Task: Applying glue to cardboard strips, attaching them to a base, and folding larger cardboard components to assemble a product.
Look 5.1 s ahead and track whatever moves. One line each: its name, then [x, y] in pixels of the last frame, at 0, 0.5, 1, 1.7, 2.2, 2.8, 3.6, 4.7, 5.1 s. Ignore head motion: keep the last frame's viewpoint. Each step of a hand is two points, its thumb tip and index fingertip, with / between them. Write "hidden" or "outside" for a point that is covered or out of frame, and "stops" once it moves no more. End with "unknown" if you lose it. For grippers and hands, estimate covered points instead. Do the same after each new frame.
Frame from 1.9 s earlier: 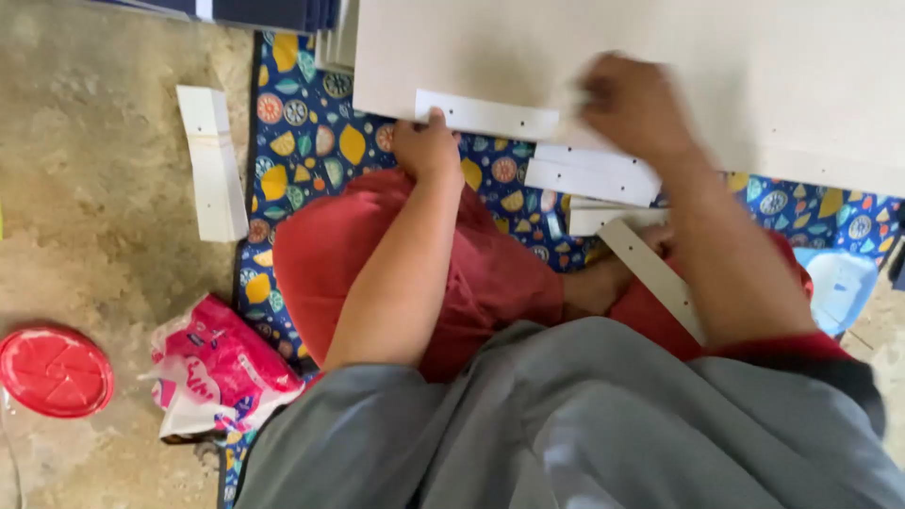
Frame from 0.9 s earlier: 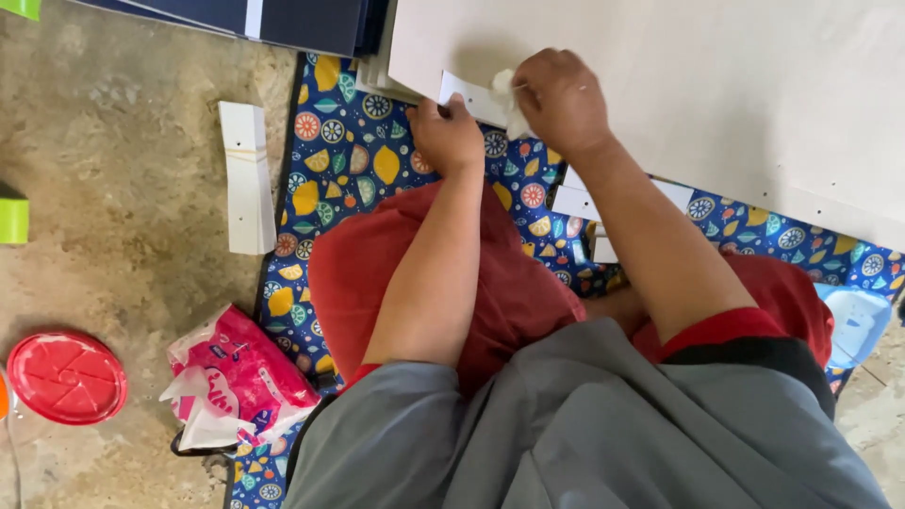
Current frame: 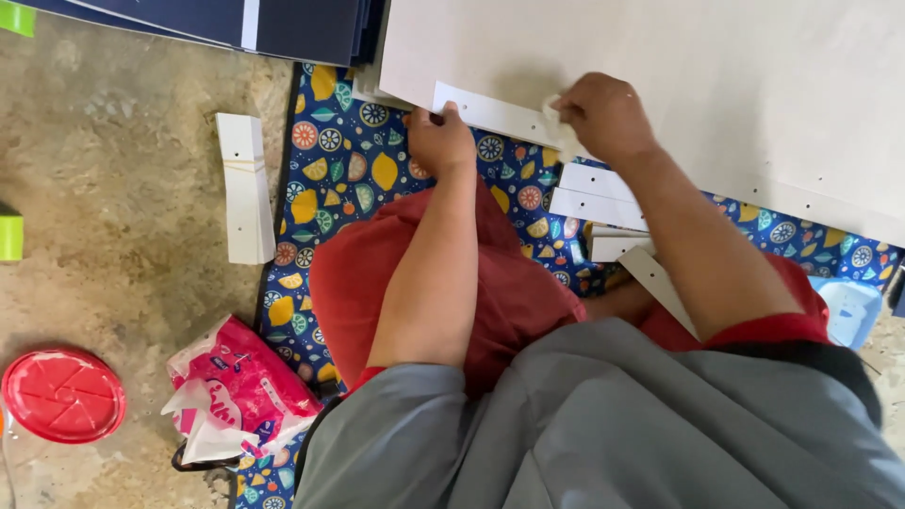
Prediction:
crumpled white cloth: [560, 126] [500, 128] [546, 246] [539, 248] [548, 232] stops
white two-hole cardboard strip: [660, 287] [660, 287] [660, 287] [660, 287] [660, 287] [660, 287] [613, 275] [778, 260] [796, 285]
thin glue brush: hidden hidden hidden [887, 369] [887, 369] [887, 369] hidden [846, 332] [823, 322]
white two-hole cardboard strip: [501, 117] [478, 114] [494, 114] [482, 104] [472, 82] [492, 84] [484, 53] stops
left hand: [445, 108]/[441, 103] [443, 110]/[435, 103] [445, 99]/[428, 88] [426, 85]/[407, 82] [429, 74]/[424, 74] [444, 79]/[449, 86] [605, 261]/[621, 258] [771, 308]/[776, 292] [799, 307]/[789, 314]
right hand: [566, 114]/[564, 109] [497, 118]/[489, 114] [535, 219]/[538, 218] [545, 254]/[533, 229] [586, 239]/[586, 224] [585, 237]/[586, 222] outside [829, 325]/[839, 321] [817, 314]/[812, 312]

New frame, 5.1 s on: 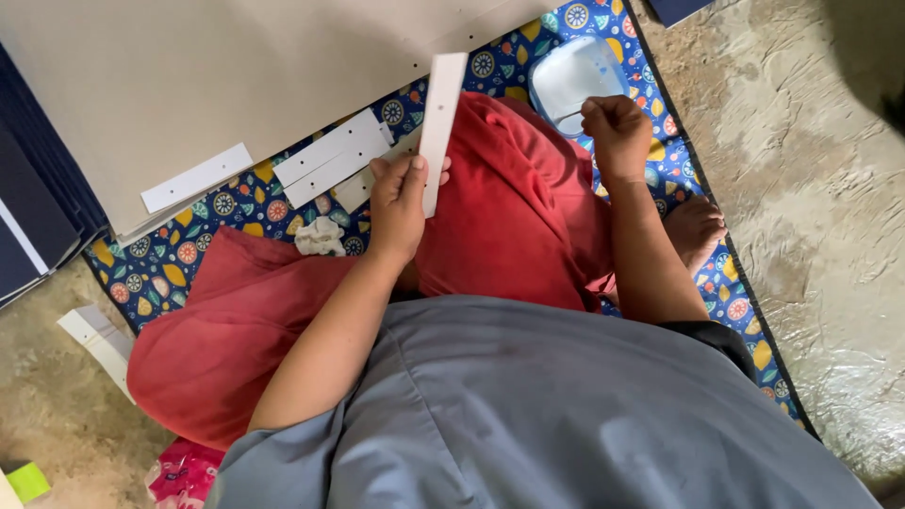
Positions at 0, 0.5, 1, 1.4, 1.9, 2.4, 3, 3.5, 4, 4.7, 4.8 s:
white two-hole cardboard strip: [440, 133] [462, 156] [448, 167] [435, 169] [436, 172] [411, 176] [360, 190] outside hidden hidden hidden
thin glue brush: [571, 115] [574, 112] [579, 111] [574, 109] [550, 101] [570, 110] [555, 97] [345, 282] [281, 344] [266, 373] [282, 330]
left hand: [418, 156]/[439, 162] [468, 192]/[451, 157] [466, 194]/[453, 164] [410, 172]/[428, 176] [415, 184]/[431, 169] [387, 176]/[406, 160] [367, 185]/[383, 164] [278, 262]/[305, 222] [189, 325]/[217, 279] [151, 368]/[206, 318] [153, 371]/[202, 325]
right hand: [589, 105]/[588, 107] [603, 101]/[601, 107] [618, 97]/[616, 106] [601, 97]/[604, 109] [559, 101]/[563, 95] [604, 93]/[608, 108] [582, 84]/[586, 97] [435, 297]/[457, 292] [360, 365]/[382, 379] [348, 413]/[366, 430] [384, 364]/[421, 383]

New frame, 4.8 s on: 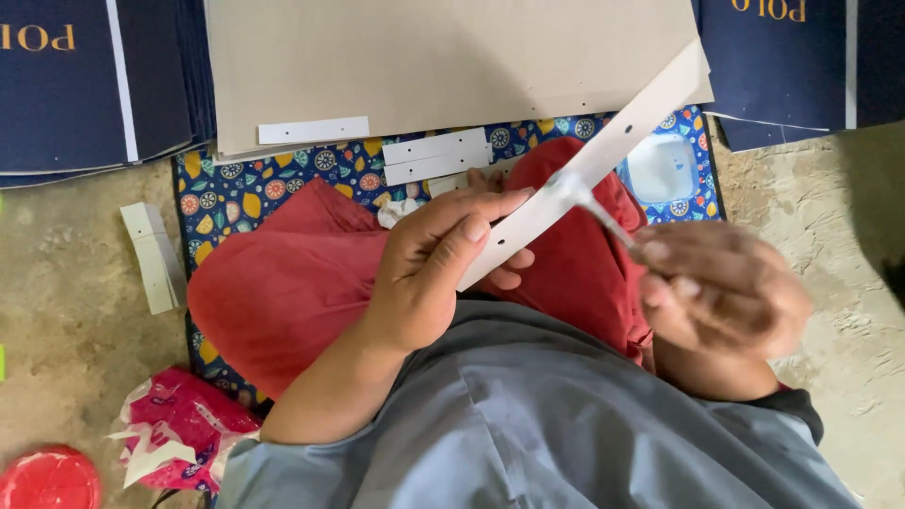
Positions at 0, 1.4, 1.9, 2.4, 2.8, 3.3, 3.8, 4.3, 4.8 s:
white two-hole cardboard strip: [577, 177] [576, 170] [556, 177] [573, 181] [570, 174] [567, 166] [530, 134] [618, 159] [680, 134]
thin glue brush: [605, 218] [546, 266] [631, 184] [648, 178] [594, 222] [616, 214] [688, 135] [696, 160] [702, 181]
left hand: [477, 225]/[517, 203] [469, 231]/[504, 198] [460, 230]/[496, 195] [474, 237]/[509, 204] [482, 235]/[513, 205] [479, 223]/[511, 190] [476, 164]/[493, 146] [573, 158]/[575, 161] [624, 135]/[621, 141]
right hand: [644, 280]/[690, 295] [579, 318]/[630, 321] [675, 253]/[733, 262] [692, 243]/[745, 252] [636, 280]/[677, 287] [665, 268]/[708, 278] [709, 148]/[719, 154] [663, 160]/[716, 115] [655, 171]/[624, 132]

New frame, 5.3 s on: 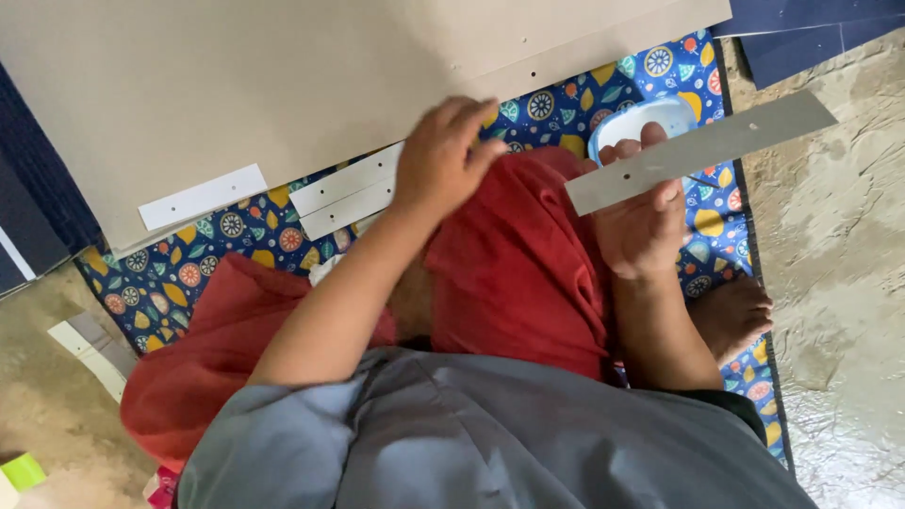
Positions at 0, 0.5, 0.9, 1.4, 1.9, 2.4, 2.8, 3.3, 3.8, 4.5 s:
white two-hole cardboard strip: [697, 151] [683, 123] [545, 138] [456, 249] [449, 315] [391, 329] [387, 335] [427, 309] [434, 308] [436, 308]
large beige and navy cardboard sheet: [311, 71] [319, 77] [375, 132] [338, 234] [306, 282] [301, 287] [277, 298] [298, 275] [339, 246] [303, 273]
white two-hole cardboard strip: [202, 197] [202, 197] [179, 229] [151, 267] [159, 272] [170, 267] [171, 274] [168, 277] [165, 266] [170, 279]
left hand: [507, 146]/[495, 100] [414, 128]/[423, 108] [413, 199]/[414, 178] [378, 275]/[364, 261] [373, 287]/[369, 283] [375, 290]/[397, 272] [344, 285]/[385, 279] [344, 281]/[381, 279] [349, 280]/[386, 274] [337, 289]/[377, 283]
right hand: [669, 191]/[653, 130] [648, 167]/[630, 114] [565, 155]/[589, 105] [487, 271]/[485, 239] [465, 272]/[434, 284] [398, 327]/[375, 334] [396, 320]/[358, 338] [466, 342]/[467, 300] [476, 341]/[479, 309] [496, 345]/[496, 310]

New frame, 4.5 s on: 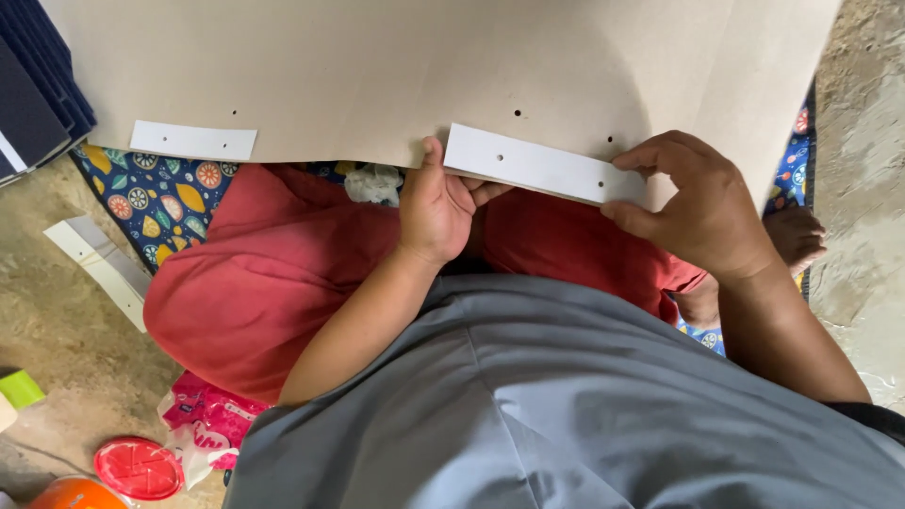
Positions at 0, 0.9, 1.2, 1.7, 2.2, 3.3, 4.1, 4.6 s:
white two-hole cardboard strip: [549, 168] [557, 162] [557, 159] [556, 153] [559, 147] [555, 145] [598, 40] outside
large beige and navy cardboard sheet: [438, 71] [458, 73] [473, 66] [487, 60] [486, 63] [497, 62] outside outside
white two-hole cardboard strip: [194, 141] [211, 130] [211, 123] [213, 129] [204, 124] [206, 130] [242, 109] [225, 61]
left hand: [425, 142]/[473, 137] [488, 160]/[477, 118] [487, 150]/[473, 121] [486, 147]/[470, 114] [489, 141]/[473, 108] [485, 135]/[461, 100] [519, 42]/[497, 18] [550, 11]/[549, 11]
right hand: [616, 215]/[622, 170] [622, 199]/[632, 160] [625, 194]/[634, 154] [620, 191]/[630, 144] [621, 183]/[633, 136] [620, 177]/[634, 131] [675, 48]/[681, 25] outside

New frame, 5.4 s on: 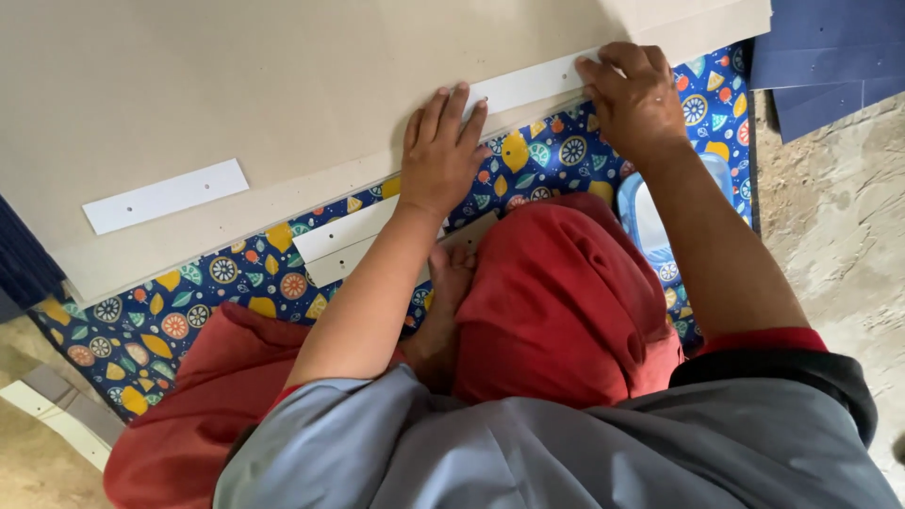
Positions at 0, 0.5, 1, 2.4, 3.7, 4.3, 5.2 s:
large beige and navy cardboard sheet: [297, 78] [295, 79] [289, 83] outside [272, 4] [286, 0] outside
white two-hole cardboard strip: [165, 197] [165, 197] [165, 197] [165, 197] [165, 197] [165, 197] [44, 363]
left hand: [485, 146]/[481, 103] [490, 150]/[479, 104] [489, 144]/[481, 92] [485, 119]/[489, 89] [520, 94]/[515, 41] [525, 99]/[519, 41] outside
right hand: [597, 87]/[584, 67] [598, 85]/[578, 65] [602, 86]/[576, 63] [619, 31]/[618, 37] [592, 37]/outside [630, 68]/[642, 50] outside

